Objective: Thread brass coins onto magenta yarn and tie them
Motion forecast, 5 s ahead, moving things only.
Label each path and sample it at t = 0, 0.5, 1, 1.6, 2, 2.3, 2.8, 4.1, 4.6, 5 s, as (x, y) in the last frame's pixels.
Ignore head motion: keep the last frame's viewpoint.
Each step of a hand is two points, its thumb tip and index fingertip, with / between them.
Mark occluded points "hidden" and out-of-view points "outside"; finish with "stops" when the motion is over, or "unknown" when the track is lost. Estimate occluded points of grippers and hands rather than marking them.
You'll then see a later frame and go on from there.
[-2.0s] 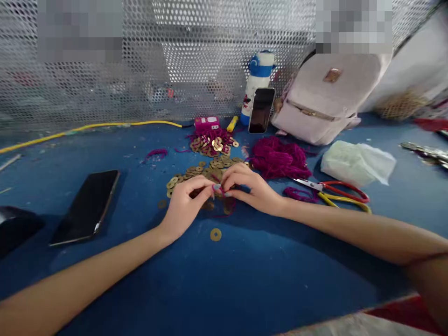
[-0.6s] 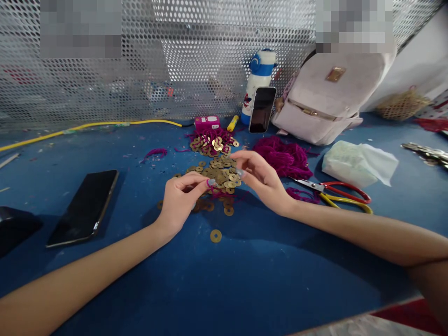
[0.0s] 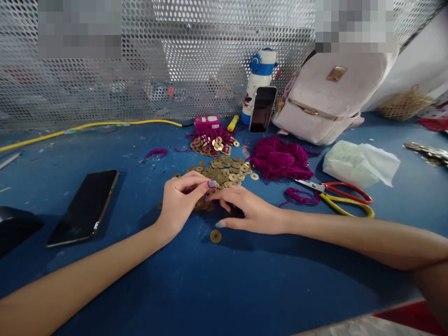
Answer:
knotted magenta yarn strand: (212, 192) (222, 203) (228, 192) (230, 192) (232, 195) (231, 192) (227, 198) (229, 191) (222, 193) (222, 188)
left hand: (213, 182)/(216, 187) (220, 193)/(223, 199) (220, 190)/(225, 195) (220, 192)/(225, 196) (226, 198)/(232, 202) (220, 192)/(226, 196) (221, 195)/(227, 199) (221, 195)/(230, 197) (220, 191)/(223, 193) (220, 189)/(223, 189)
right hand: (215, 224)/(208, 205) (222, 229)/(227, 230) (239, 174)/(237, 187) (237, 172)/(230, 181) (236, 175)/(230, 184) (242, 173)/(236, 188) (226, 193)/(226, 190) (261, 153)/(272, 168) (236, 172)/(241, 178) (222, 195)/(224, 198)

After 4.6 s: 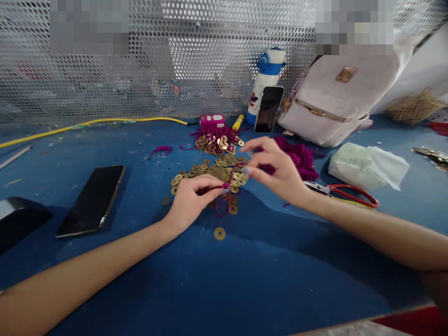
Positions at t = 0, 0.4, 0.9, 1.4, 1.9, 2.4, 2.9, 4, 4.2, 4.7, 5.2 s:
knotted magenta yarn strand: (226, 191) (226, 186) (226, 189) (225, 195) (229, 192) (220, 194) (226, 191) (241, 199) (245, 199) (218, 184) (219, 193)
left hand: (225, 189)/(227, 191) (224, 187)/(228, 187) (226, 189)/(229, 188) (226, 193)/(221, 187) (226, 192)/(230, 191) (221, 183)/(225, 188) (223, 186)/(224, 193) (230, 198)/(231, 203) (239, 230)/(243, 237) (216, 179)/(218, 184) (220, 183)/(222, 190)
right hand: (241, 171)/(246, 176) (226, 193)/(228, 196) (226, 205)/(229, 206) (239, 173)/(238, 191) (247, 158)/(241, 170) (228, 200)/(226, 194) (229, 199)/(234, 209) (245, 181)/(246, 193) (248, 158)/(256, 177) (232, 202)/(216, 200) (222, 217)/(221, 213)

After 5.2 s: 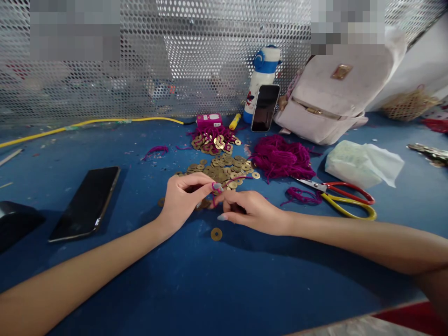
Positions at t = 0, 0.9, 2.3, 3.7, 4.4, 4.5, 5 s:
knotted magenta yarn strand: (215, 193) (226, 189) (231, 196) (232, 196) (224, 189) stops
left hand: (217, 183)/(218, 190) (219, 187)/(224, 191) (225, 195)/(231, 200) (223, 196)/(228, 197) (220, 188)/(222, 188) stops
right hand: (218, 217)/(218, 214) (235, 172)/(229, 184) (227, 196)/(230, 190) (254, 209)/(266, 202) (225, 198)/(225, 196) (224, 199)/(226, 200) (225, 200)/(225, 200)

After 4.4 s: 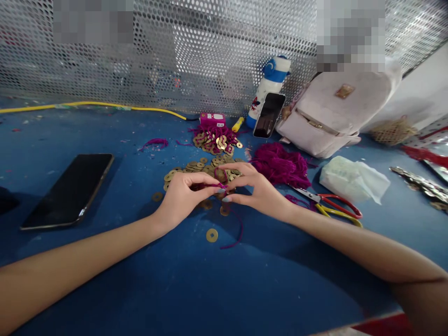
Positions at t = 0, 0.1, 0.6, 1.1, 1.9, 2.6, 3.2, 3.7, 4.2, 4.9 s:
knotted magenta yarn strand: (224, 189) (224, 190) (223, 188) (225, 193) (224, 190) (229, 189) (225, 190) (226, 193) (228, 199) (242, 202)
left hand: (221, 188)/(222, 188) (221, 189)/(223, 189) (219, 188)/(222, 186) (222, 193)/(225, 191) (221, 187)/(216, 186) (221, 190)/(227, 186) (221, 187)/(222, 190) (223, 199)/(225, 205) (223, 190)/(224, 195) (237, 234)/(239, 242)
right hand: (224, 199)/(224, 197) (223, 200)/(224, 200) (223, 200)/(223, 200) (226, 195)/(225, 191) (236, 187)/(235, 194) (247, 175)/(244, 181) (224, 203)/(221, 195) (232, 202)/(230, 208) (225, 199)/(225, 206) (249, 161)/(253, 180)

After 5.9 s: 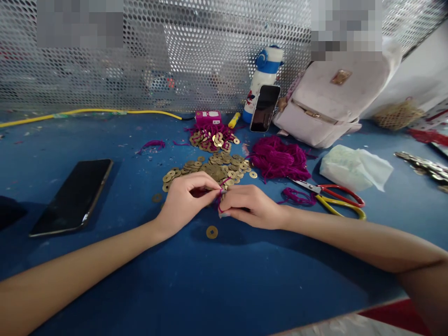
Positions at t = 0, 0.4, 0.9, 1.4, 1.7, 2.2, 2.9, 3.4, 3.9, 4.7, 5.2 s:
knotted magenta yarn strand: (220, 197) (226, 191) (227, 188) (224, 196) (223, 197) (222, 199) (227, 189) (224, 189) (222, 190) (228, 196) (226, 194)
right hand: (223, 214)/(221, 219) (236, 180)/(234, 189) (235, 172)/(233, 182) (226, 185)/(224, 184) (225, 189)/(225, 187) (224, 198)/(228, 193) (269, 153)/(272, 184) (239, 177)/(234, 181) (219, 196)/(223, 198) (219, 219)/(222, 207) (226, 190)/(232, 198)

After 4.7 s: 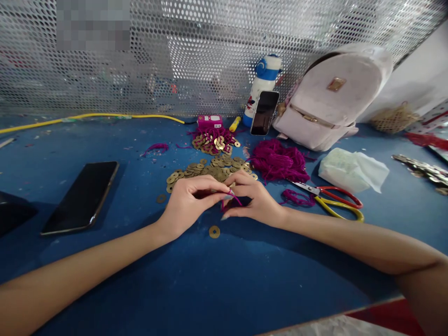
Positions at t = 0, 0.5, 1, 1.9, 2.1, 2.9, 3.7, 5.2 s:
knotted magenta yarn strand: (230, 197) (228, 195) (228, 196) (232, 196) (234, 195) (224, 191) (222, 193) (221, 187)
left hand: (227, 195)/(232, 196) (222, 192)/(225, 190) (222, 195)/(224, 191) (220, 193)/(219, 188) (221, 195)/(226, 195) (218, 183)/(222, 188) (220, 185)/(224, 191) (216, 180)/(220, 187)
right hand: (221, 219)/(224, 207) (229, 191)/(234, 199) (225, 191)/(231, 200) (237, 187)/(241, 200) (241, 181)/(244, 193) (229, 197)/(227, 190) (228, 199)/(222, 191) (236, 192)/(226, 190)

